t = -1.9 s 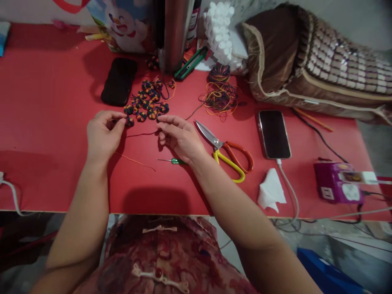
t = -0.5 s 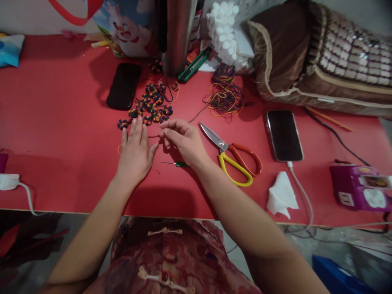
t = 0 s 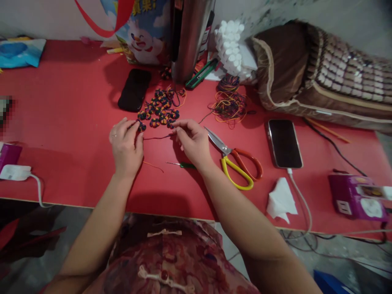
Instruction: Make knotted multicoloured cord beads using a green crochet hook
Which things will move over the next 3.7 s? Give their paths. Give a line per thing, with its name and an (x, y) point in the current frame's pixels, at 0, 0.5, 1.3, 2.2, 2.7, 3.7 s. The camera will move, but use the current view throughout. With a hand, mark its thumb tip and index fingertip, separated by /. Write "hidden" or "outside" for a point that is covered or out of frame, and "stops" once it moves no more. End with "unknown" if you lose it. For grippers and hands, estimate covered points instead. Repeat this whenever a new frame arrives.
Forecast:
multicoloured cord strand: (159, 138) (157, 167) stops
knotted multicoloured cord bead: (141, 127) (142, 127) (161, 136) (161, 132) (163, 131) (152, 130)
left hand: (141, 132)/(142, 122) (143, 130)/(145, 123) (150, 133)/(157, 124) (163, 137)/(159, 128) (164, 135)/(158, 133) (150, 130)/(150, 125)
right hand: (175, 128)/(172, 126) (171, 139)/(163, 143) (162, 133)/(161, 128) (160, 133)/(162, 124) (164, 132)/(163, 124) (160, 137)/(163, 127)

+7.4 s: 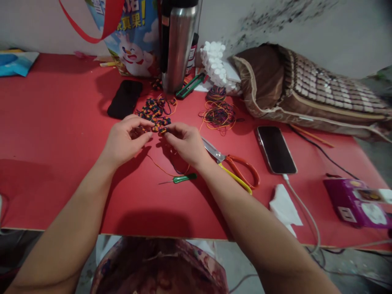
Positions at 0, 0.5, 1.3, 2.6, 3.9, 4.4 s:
left hand: (150, 133)/(153, 129) (159, 138)/(162, 134) (161, 138)/(158, 131) (159, 137)/(157, 128) (158, 135)/(155, 125) (161, 138)/(156, 130)
right hand: (163, 134)/(159, 135) (159, 136)/(162, 142) (155, 135)/(160, 133) (160, 126)/(169, 137) (160, 137)/(164, 131) (160, 134)/(163, 128)

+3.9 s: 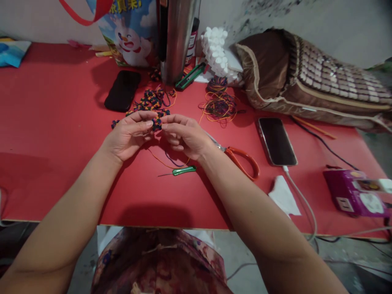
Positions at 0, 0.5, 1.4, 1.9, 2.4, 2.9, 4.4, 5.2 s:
knotted multicoloured cord bead: (115, 124) (115, 124) (115, 124) (115, 124) (115, 124) (115, 124) (116, 125) (122, 127)
left hand: (157, 126)/(154, 115) (159, 129)/(155, 121) (146, 117)/(147, 116) (153, 131)/(156, 128) (158, 134)/(156, 136) (155, 127)/(150, 125) (110, 125)/(110, 112) (120, 132)/(125, 128)
right hand: (159, 127)/(163, 122) (158, 124)/(162, 119) (157, 131)/(154, 125) (165, 131)/(158, 125) (165, 131)/(156, 123) (158, 127)/(155, 117) (165, 130)/(159, 132) (165, 130)/(159, 132)

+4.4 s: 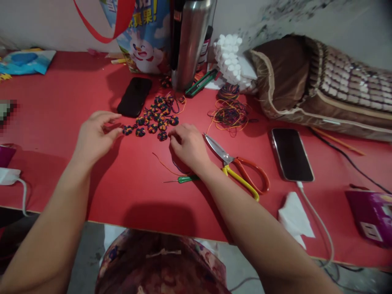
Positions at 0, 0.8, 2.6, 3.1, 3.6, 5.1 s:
multicoloured cord strand: (173, 171) (173, 171) (173, 171) (173, 171) (173, 171) (172, 151)
left hand: (120, 129)/(122, 117) (129, 136)/(134, 133) (164, 162)/(172, 157) (155, 127)/(154, 132) (151, 131)/(155, 130) (134, 117)/(140, 115)

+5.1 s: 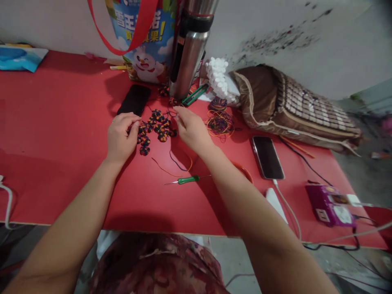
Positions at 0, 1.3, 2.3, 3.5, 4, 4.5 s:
multicoloured cord strand: (174, 155) (191, 142) (190, 155) (185, 157) (189, 157) (180, 150)
left hand: (136, 122)/(141, 121) (168, 130)/(170, 135) (158, 116)/(179, 125) (163, 120)/(178, 123) (191, 143)/(192, 161) (164, 123)/(176, 120)
right hand: (178, 117)/(170, 109) (185, 135)/(181, 138) (181, 148)/(174, 150) (182, 148)/(186, 154) (184, 142)/(185, 148) (178, 146)/(176, 151)

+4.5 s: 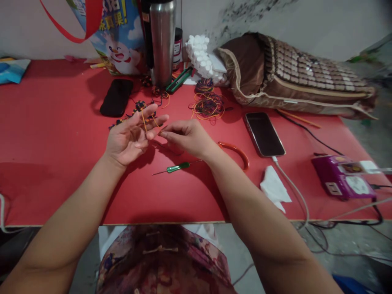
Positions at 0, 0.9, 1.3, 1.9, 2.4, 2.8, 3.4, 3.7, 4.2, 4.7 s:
multicoloured cord strand: (147, 130) (162, 135) (150, 128) (150, 132) (150, 131) (152, 130) (165, 127) (175, 130) (177, 128) (154, 130)
left hand: (142, 110)/(154, 106) (168, 126)/(169, 119) (150, 118)/(150, 109) (155, 117)/(155, 111) (150, 115)/(148, 108) (152, 118)/(149, 110) (159, 120)/(159, 125) (172, 132)/(174, 138) (172, 129)/(173, 135) (155, 118)/(157, 116)
right hand: (159, 133)/(160, 139) (160, 123)/(164, 132) (151, 135)/(150, 143) (147, 135)/(151, 143) (159, 129)/(161, 141) (149, 137)/(155, 139) (170, 118)/(177, 125) (178, 113)/(186, 120) (179, 107)/(188, 117) (151, 141)/(153, 149)

